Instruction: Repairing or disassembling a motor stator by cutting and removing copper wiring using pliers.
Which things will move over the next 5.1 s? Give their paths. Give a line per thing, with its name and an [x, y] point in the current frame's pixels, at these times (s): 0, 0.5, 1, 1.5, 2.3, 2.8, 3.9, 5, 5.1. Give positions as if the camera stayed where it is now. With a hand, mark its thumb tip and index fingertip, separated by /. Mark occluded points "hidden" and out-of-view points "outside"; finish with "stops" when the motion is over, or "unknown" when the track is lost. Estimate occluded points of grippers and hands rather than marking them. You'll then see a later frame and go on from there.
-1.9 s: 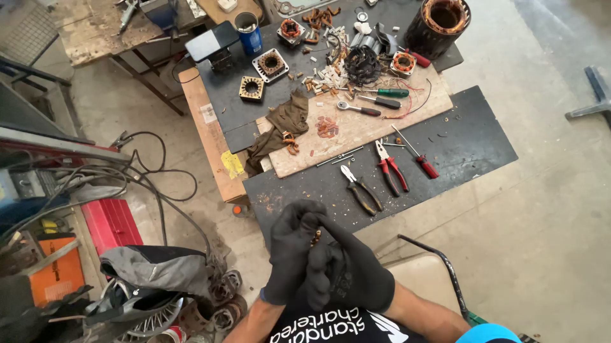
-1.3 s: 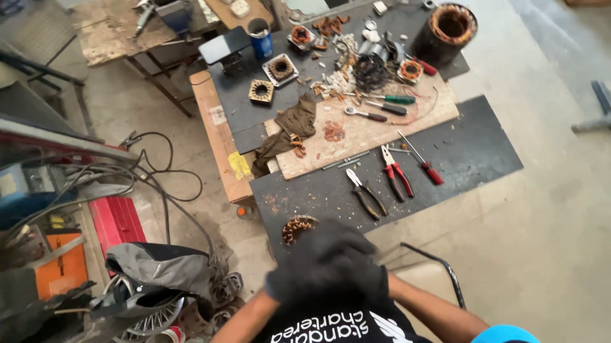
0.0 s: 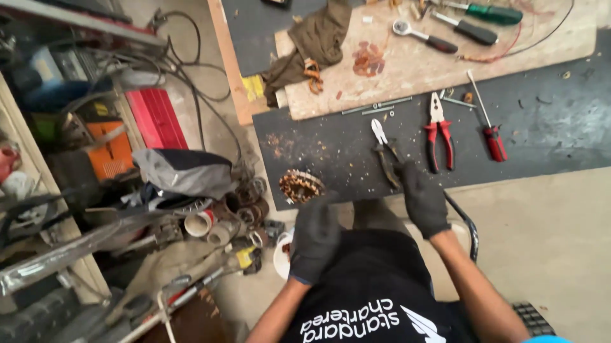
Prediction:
round copper-wound stator with shaft: [302, 187] [304, 187] [306, 157] [312, 185] [319, 174] [292, 177] [317, 179] [306, 169] [312, 172]
left hand: [333, 206]/[332, 190] [304, 189]/[298, 199] [300, 148]/[295, 159] [328, 204]/[322, 209] [331, 178]/[325, 166] [286, 185]/[285, 178] [327, 203]/[329, 182] [310, 178]/[308, 160] [325, 191]/[320, 169]
right hand: [404, 179]/[401, 164] [376, 166]/[397, 139] [377, 155]/[396, 140] [376, 157]/[395, 140] [376, 161]/[396, 139] stops

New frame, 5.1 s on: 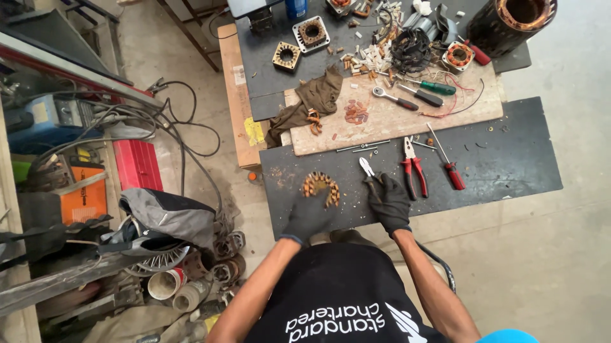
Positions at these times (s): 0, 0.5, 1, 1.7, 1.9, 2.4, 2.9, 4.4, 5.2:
round copper-wound stator with shaft: [321, 190] [297, 204] [309, 183] [305, 211] [298, 202] [322, 189] [294, 203] [318, 187] [316, 185]
left hand: [335, 203]/[327, 188] [296, 203]/[294, 211] [325, 189]/[328, 178] [298, 221]/[300, 219] [293, 197]/[294, 199] [332, 189]/[339, 179] [295, 204]/[290, 202] [324, 187]/[322, 184] [314, 176]/[312, 176]

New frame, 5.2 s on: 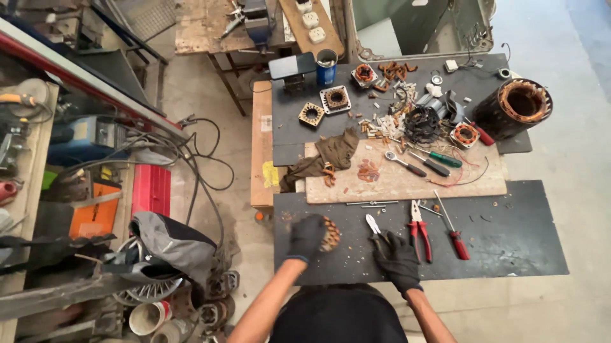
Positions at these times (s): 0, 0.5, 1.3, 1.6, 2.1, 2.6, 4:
round copper-wound stator with shaft: [323, 233] [310, 255] [320, 252] [302, 236] [326, 236] [313, 258] [313, 235]
left hand: [322, 224]/[321, 224] [310, 265]/[310, 262] [324, 255]/[321, 257] [307, 238]/[302, 233] [348, 262]/[351, 253] [291, 257]/[293, 266] [285, 249]/[284, 264]
right hand: [374, 250]/[388, 231] [371, 249]/[387, 231] [372, 248]/[385, 230] [373, 241]/[379, 235] [381, 239]/[385, 231] [345, 244]/[344, 242] [372, 243]/[370, 245]

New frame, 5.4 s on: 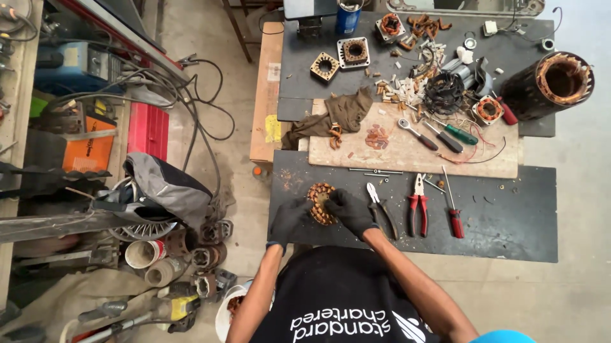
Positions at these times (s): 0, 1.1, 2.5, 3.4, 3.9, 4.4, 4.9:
round copper-wound stator with shaft: [322, 204] [345, 213] [341, 215] [341, 208] [333, 209] [335, 214] [336, 214]
left hand: [319, 199]/[312, 203] [339, 218]/[341, 202] [339, 212]/[339, 203] [329, 216]/[328, 199] [325, 214]/[328, 199] [315, 221]/[319, 204] [312, 221]/[316, 205]
right hand: [324, 204]/[330, 200] [341, 220]/[339, 201] [340, 225]/[345, 208] [345, 218]/[349, 192] [338, 218]/[342, 198] [344, 219]/[342, 208] [349, 221]/[349, 207]

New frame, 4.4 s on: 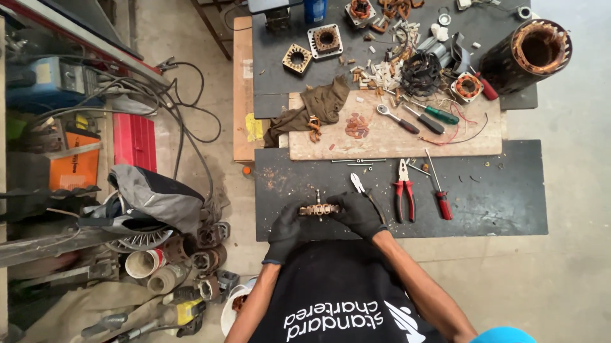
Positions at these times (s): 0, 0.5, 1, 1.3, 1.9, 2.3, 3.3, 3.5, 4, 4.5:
left hand: [301, 218]/[303, 200] [299, 218]/[301, 201] [298, 216]/[302, 199] [295, 215]/[303, 199] [296, 217]/[301, 201] [296, 214]/[302, 195] [315, 208]/[318, 197] [314, 207]/[317, 197] [316, 205]/[317, 193] [313, 203]/[312, 192]
right hand: [328, 213]/[326, 202] [333, 214]/[333, 200] [331, 216]/[331, 202] [329, 216]/[330, 202] [329, 210]/[329, 199] [330, 206]/[328, 194] [318, 212]/[324, 199] [317, 211]/[322, 199] [315, 209]/[319, 198] [313, 209]/[315, 196]

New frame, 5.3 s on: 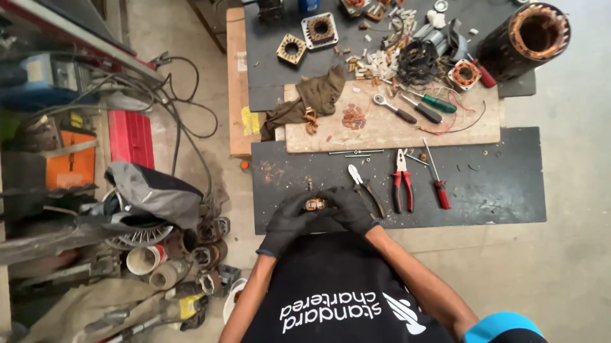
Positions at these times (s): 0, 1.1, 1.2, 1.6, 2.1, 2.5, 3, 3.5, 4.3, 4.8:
round copper-wound stator with shaft: [316, 204] [309, 204] [308, 200] [314, 207] [316, 202] [316, 204] [313, 208] [324, 199] [329, 201] [333, 202]
left hand: [317, 213]/[315, 192] [299, 206]/[309, 189] [293, 208]/[304, 190] [299, 214]/[304, 195] [313, 208]/[314, 191] [311, 212]/[313, 193] [311, 216]/[309, 198] [320, 206]/[317, 192] [324, 210]/[325, 193] [328, 208]/[330, 195]
right hand: [315, 212]/[313, 193] [306, 213]/[311, 196] [309, 210]/[312, 190] [322, 213]/[322, 196] [315, 211]/[315, 192] [316, 214]/[319, 189] [321, 212]/[317, 194] [330, 210]/[326, 187] [333, 207]/[329, 187] [333, 208]/[330, 192]

